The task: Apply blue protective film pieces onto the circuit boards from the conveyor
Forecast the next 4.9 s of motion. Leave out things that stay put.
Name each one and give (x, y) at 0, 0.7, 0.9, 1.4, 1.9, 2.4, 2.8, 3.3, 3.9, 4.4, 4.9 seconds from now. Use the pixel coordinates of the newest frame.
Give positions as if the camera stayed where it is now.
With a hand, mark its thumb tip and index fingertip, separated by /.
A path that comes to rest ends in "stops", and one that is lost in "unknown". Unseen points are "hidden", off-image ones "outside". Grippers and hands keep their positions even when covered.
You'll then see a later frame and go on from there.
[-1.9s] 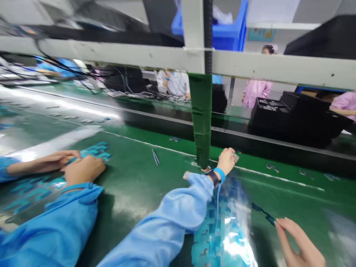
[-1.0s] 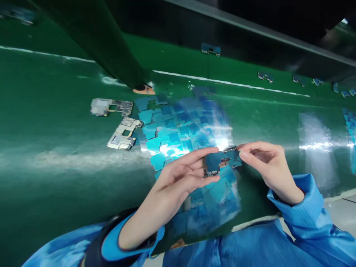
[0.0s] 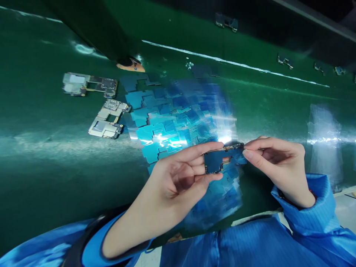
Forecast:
phone circuit board: (224, 158) (224, 157) (225, 157) (225, 156) (225, 157) (225, 156) (227, 154) (230, 154) (233, 153) (237, 154) (239, 155)
blue protective film piece: (224, 157) (223, 157) (224, 156) (224, 156) (224, 156) (224, 156) (226, 154) (228, 153) (233, 153) (237, 153) (238, 154)
left hand: (222, 175)/(226, 143) (223, 174)/(226, 144) (221, 174)/(227, 143) (221, 173)/(226, 144) (220, 173)/(226, 142) (221, 169)/(223, 141) (223, 170)/(225, 144) (222, 164)/(223, 144) (223, 165)/(225, 144) (220, 162)/(222, 141) (210, 160)/(217, 149)
right hand: (243, 154)/(245, 152) (243, 154)/(244, 151) (244, 154)/(245, 151) (244, 153)/(244, 152) (243, 153)/(244, 151) (243, 152)/(243, 150) (243, 153)/(244, 152) (241, 153)/(242, 150) (241, 151)/(244, 152) (248, 141)/(246, 141) (241, 153)/(238, 140)

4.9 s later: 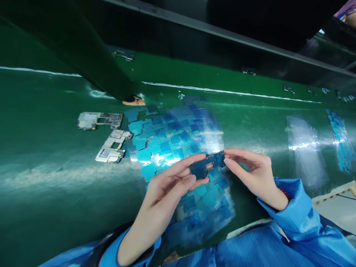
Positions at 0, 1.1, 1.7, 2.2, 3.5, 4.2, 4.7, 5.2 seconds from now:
phone circuit board: (208, 165) (196, 166) (193, 168) (202, 167) (288, 87) stops
blue protective film piece: (207, 164) (195, 168) (192, 170) (202, 168) (288, 87) stops
left hand: (198, 172)/(203, 163) (211, 173)/(205, 178) (213, 178)/(209, 173) (219, 182)/(208, 188) (168, 146)/(171, 141) (184, 152)/(187, 142) (203, 165)/(210, 150) (198, 155)/(207, 135)
right hand: (226, 164)/(222, 153) (224, 164)/(218, 156) (221, 164)/(216, 157) (220, 165)/(215, 161) (211, 159)/(202, 150) outside/(161, 248) (192, 162)/(179, 154) unknown

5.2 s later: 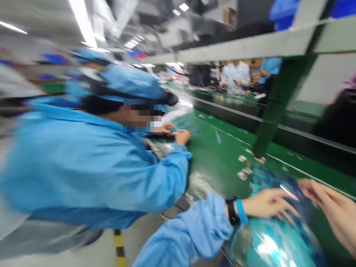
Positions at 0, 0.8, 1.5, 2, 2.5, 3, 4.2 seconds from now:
phone circuit board: (245, 174) (245, 174) (245, 174) (245, 174) (245, 174) (248, 173) (303, 214)
blue protective film piece: hidden (281, 187) (277, 167) (288, 191) (306, 236) (318, 227) (303, 219)
clear plastic backing strip: hidden (289, 183) (313, 199) hidden hidden hidden hidden
left hand: (291, 206)/(300, 199) (280, 183)/(278, 190) (270, 171)/(269, 175) (287, 189)/(279, 190) (295, 224)/(289, 234) (248, 177)/(246, 176) (294, 216)/(300, 207)

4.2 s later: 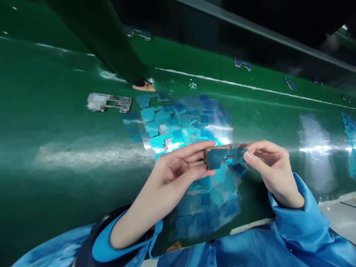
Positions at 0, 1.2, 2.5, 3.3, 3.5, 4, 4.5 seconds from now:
left hand: (214, 163)/(219, 143) (216, 175)/(220, 146) (218, 173)/(219, 146) (218, 166)/(217, 148) (216, 163)/(216, 148) (213, 167)/(215, 148) (216, 165)/(215, 148)
right hand: (242, 156)/(245, 154) (240, 159)/(242, 155) (238, 159)/(242, 155) (239, 159)/(241, 155) (237, 159)/(240, 156) (236, 159)/(239, 158) (239, 154)/(242, 155)

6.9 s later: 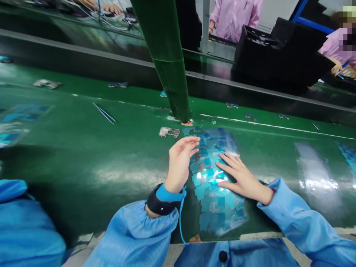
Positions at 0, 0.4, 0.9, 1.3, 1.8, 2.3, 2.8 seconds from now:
blue protective film piece: hidden hidden hidden (225, 166) (231, 172) (227, 172) (236, 168)
clear sheet of blue film pieces: (217, 180) (222, 180) (222, 183) (221, 178) (222, 178) (224, 183) (211, 148)
left hand: (197, 142)/(199, 140) (220, 163)/(223, 155) (217, 156)/(214, 161) (220, 156)/(213, 167) (230, 165)/(223, 158) (223, 165)/(224, 160) (227, 173)/(227, 170)
right hand: (219, 186)/(215, 165) (228, 174)/(227, 159) (224, 177)/(222, 165) (226, 174)/(224, 165) (232, 175)/(228, 162) (237, 174)/(232, 167) (246, 165)/(243, 165)

